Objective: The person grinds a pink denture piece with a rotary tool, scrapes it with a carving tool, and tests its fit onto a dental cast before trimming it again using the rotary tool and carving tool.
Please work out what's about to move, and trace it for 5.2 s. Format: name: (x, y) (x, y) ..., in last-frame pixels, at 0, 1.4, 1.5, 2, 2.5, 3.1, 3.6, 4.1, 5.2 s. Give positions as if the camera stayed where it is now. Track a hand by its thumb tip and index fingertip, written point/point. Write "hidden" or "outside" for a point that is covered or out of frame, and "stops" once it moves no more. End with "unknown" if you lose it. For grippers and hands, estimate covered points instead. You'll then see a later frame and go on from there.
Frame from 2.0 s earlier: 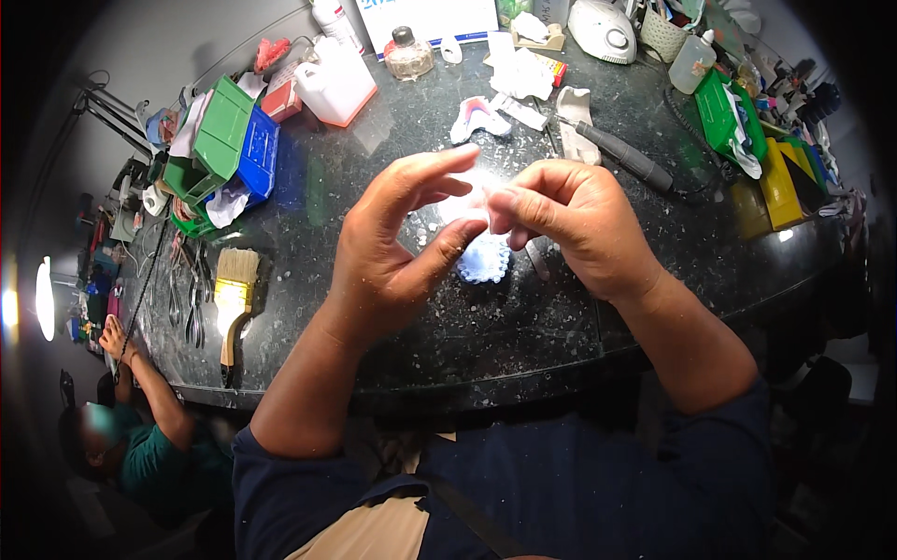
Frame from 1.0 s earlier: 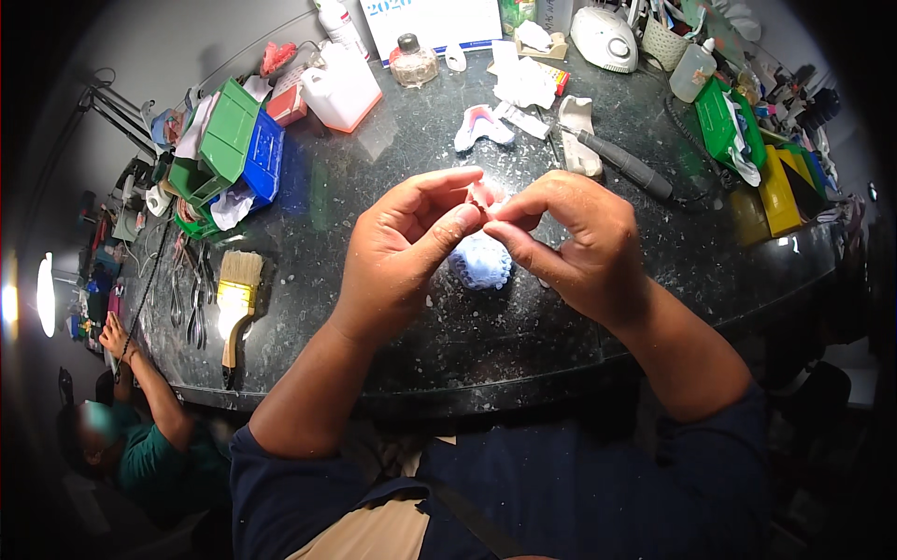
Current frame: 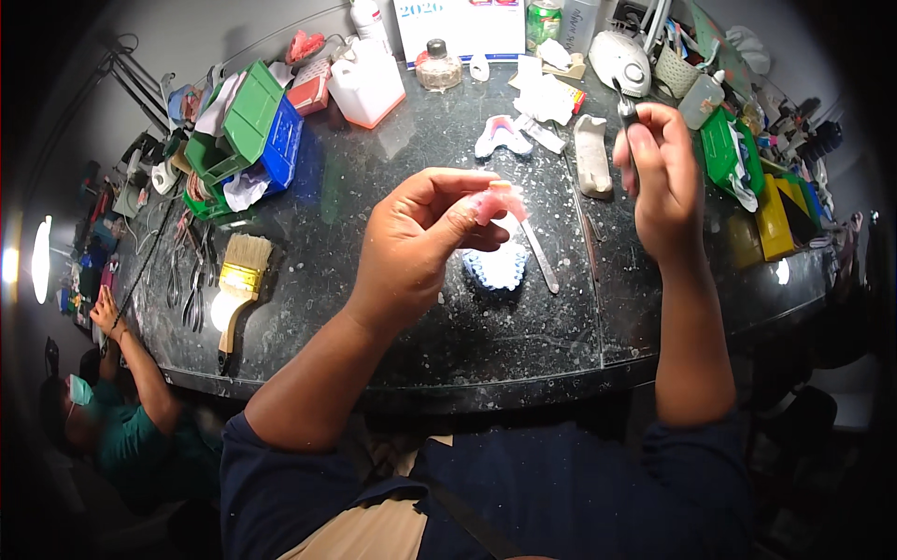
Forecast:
gray rotary tool handpiece: (634, 137) (562, 226) (564, 225) (583, 215) (563, 230) (560, 234) stops
left hand: (485, 193)/(492, 177) (508, 241)/(511, 174) (508, 241)/(511, 174) (512, 248)/(516, 179) (510, 246)/(514, 179) stops
right hand: (629, 131)/(624, 124) (514, 257)/(556, 224) (516, 252)/(554, 222) (537, 217)/(549, 206) (511, 268)/(565, 231) stops

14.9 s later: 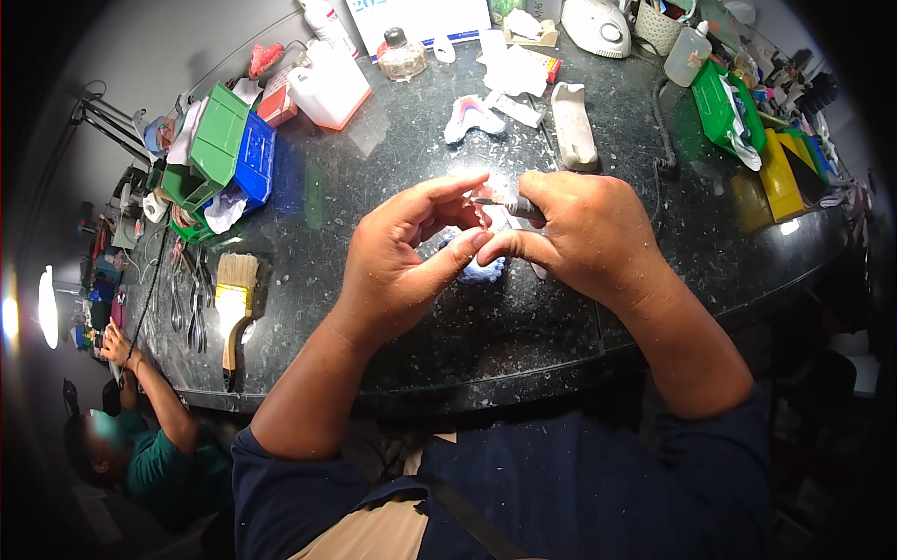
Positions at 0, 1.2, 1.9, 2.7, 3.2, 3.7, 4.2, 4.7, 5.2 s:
pink denture piece: (482, 197) hidden (482, 199) (483, 200) (481, 197) (480, 198) (480, 201) (463, 186) (447, 172)
gray rotary tool handpiece: (533, 210) (533, 213) (531, 214) (533, 213) (533, 217) (531, 222) (566, 187) (618, 105) (606, 127)
right hand: (488, 249)/(533, 203) (488, 248)/(534, 205) (488, 248)/(534, 205) (487, 247)/(533, 208) (487, 246)/(530, 208) (486, 247)/(530, 207) (513, 193)/(527, 178) (594, 105)/(591, 96) (585, 122)/(596, 113)

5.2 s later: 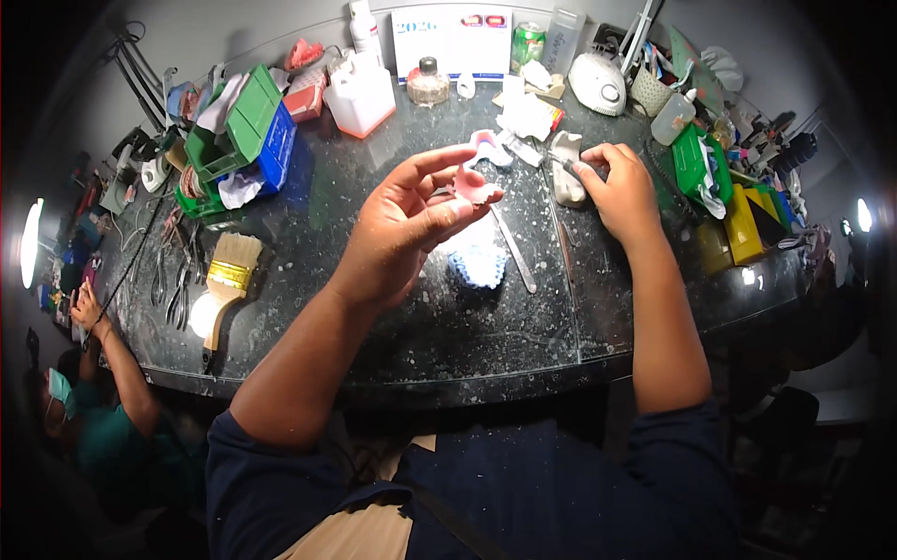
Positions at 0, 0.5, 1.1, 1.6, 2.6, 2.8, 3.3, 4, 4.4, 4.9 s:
pink denture piece: (475, 186) (481, 203) (487, 197) (461, 185) (514, 243) (508, 225) (497, 213) (484, 229) (497, 228) (496, 218)
gray rotary tool handpiece: (596, 174) (603, 190) stops
flat metal carving tool: (513, 249) (506, 231) (520, 220) (563, 203) (579, 220) (606, 208) (615, 239) (555, 234) (567, 229) (568, 236)
left hand: (469, 203)/(470, 145) (481, 224)/(474, 175) (474, 213)/(469, 188) (432, 167)/(461, 178) (494, 244)/(493, 228) (484, 225)/(482, 209) (482, 225)/(473, 199) (495, 250)/(488, 196) (481, 220)/(479, 205) (473, 220)/(463, 208)
right hand: (578, 168)/(588, 161) (512, 240)/(521, 228) (530, 225)/(536, 216) (558, 191)/(530, 161) (538, 231)/(532, 226) (569, 183)/(550, 194) (559, 220)/(541, 176) (502, 237)/(506, 226) (517, 219)/(517, 214) (533, 237)/(540, 202)

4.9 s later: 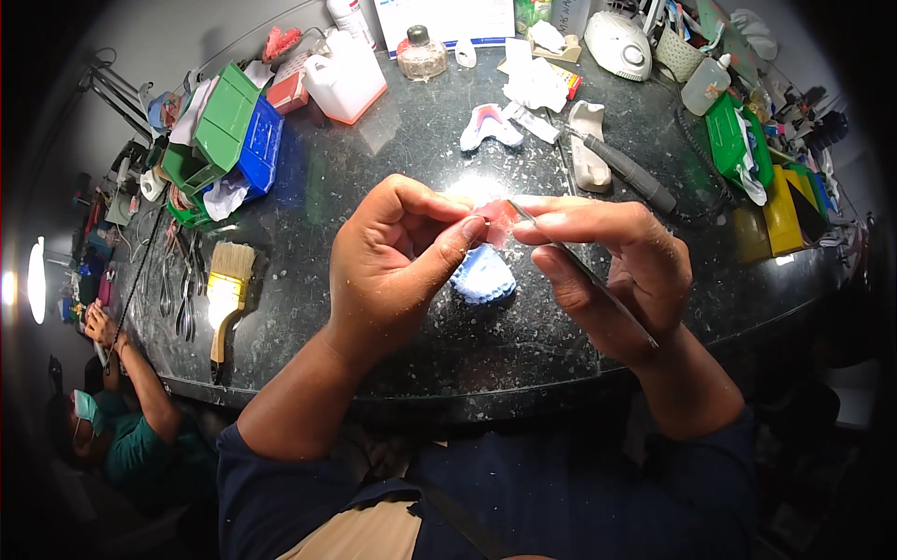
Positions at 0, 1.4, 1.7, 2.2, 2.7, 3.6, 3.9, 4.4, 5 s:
flat metal carving tool: (582, 269) (570, 275) (599, 259) (576, 277) (570, 279) (572, 277) (571, 282) (564, 277) (563, 282)
right hand: (542, 249)/(548, 209) (533, 250)/(537, 237) (550, 237)/(560, 222) (535, 249)/(543, 234) stops

